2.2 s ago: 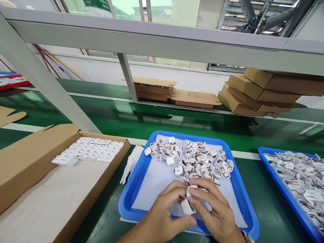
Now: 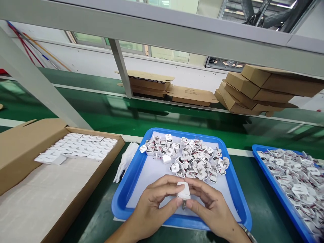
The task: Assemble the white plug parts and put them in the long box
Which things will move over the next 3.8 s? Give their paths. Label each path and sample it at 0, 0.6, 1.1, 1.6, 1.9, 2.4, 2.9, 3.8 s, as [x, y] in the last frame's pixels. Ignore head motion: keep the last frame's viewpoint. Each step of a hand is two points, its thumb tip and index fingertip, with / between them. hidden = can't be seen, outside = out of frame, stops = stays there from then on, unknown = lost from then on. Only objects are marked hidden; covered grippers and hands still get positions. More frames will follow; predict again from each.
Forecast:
left hand: [180, 200]/[188, 188] [181, 205]/[189, 191] [181, 203]/[190, 190] [180, 202]/[186, 195] [181, 201]/[187, 193] [181, 195]/[187, 177] [180, 197]/[188, 186] [180, 199]/[185, 194]

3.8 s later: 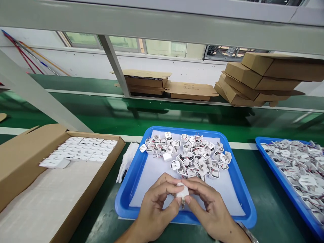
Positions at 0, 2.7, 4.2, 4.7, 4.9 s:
white plug: [182, 192] [68, 164] stops
white plug: [167, 157] [168, 161] [184, 193] [175, 191] [174, 190]
left hand: [181, 197]/[185, 192] [172, 181]/[175, 168] [186, 203]/[188, 181] [177, 191]/[178, 182] [174, 192]/[177, 187]
right hand: [186, 195]/[179, 179] outside [196, 196]/[192, 189] [189, 201]/[180, 197] [190, 202]/[180, 197]

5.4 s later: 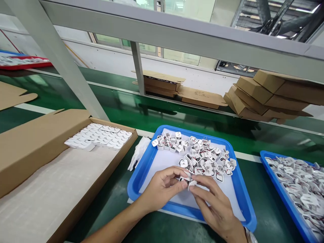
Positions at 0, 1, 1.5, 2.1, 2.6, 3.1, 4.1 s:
white plug: [187, 182] [181, 183] [185, 184] [187, 184] [188, 185] [189, 183] [196, 187]
left hand: [187, 183]/[189, 180] [183, 182]/[180, 182] [185, 187]/[186, 178] [187, 182]/[188, 177] [188, 191]/[190, 178] [186, 188]/[189, 180] [188, 195]/[196, 184]
right hand: [199, 195]/[190, 189] [190, 200]/[182, 189] [194, 194]/[187, 185] [194, 196]/[188, 188] [193, 196]/[186, 189] [192, 191]/[189, 175] [196, 193]/[190, 177]

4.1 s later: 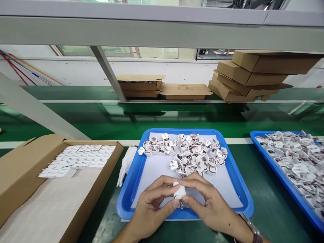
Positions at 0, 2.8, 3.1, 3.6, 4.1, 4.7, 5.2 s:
white plug: [180, 192] [76, 173] stops
white plug: [174, 165] [174, 165] [174, 165] [169, 179] [177, 195] stops
left hand: [177, 201]/[180, 189] [112, 191]/[126, 179] [172, 176]/[176, 156] [172, 181]/[178, 168] [174, 199]/[187, 181] [175, 196]/[182, 185] [172, 196]/[181, 187]
right hand: [185, 197]/[176, 181] outside outside [192, 202]/[188, 190] [186, 207]/[178, 202] [186, 200]/[183, 200] [186, 203]/[180, 197]

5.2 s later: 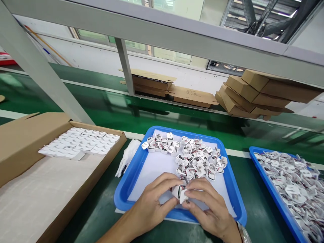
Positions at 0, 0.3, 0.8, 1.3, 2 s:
right hand: [189, 203]/[185, 195] [187, 200]/[183, 191] [188, 197]/[183, 189] [186, 201]/[184, 186] [185, 199]/[179, 183]

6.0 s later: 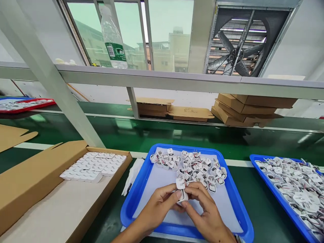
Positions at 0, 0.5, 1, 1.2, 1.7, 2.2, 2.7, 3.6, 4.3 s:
white plug: [181, 190] [177, 201] [175, 197] [176, 195] [176, 195] [177, 194] [180, 196] [180, 198] [181, 199]
left hand: [184, 193]/[190, 190] [181, 205]/[183, 205] [175, 196]/[179, 195] [176, 198]/[181, 191] [179, 205]/[181, 187] [175, 203]/[182, 190] [176, 206]/[184, 192] [176, 206]/[183, 197] [183, 217]/[185, 188]
right hand: [186, 201]/[182, 192] [184, 209]/[178, 199] [187, 209]/[179, 202] [188, 205]/[181, 197] [187, 205]/[180, 195] [184, 206]/[180, 196] [185, 204]/[180, 188] [184, 206]/[178, 192] [184, 198]/[182, 187]

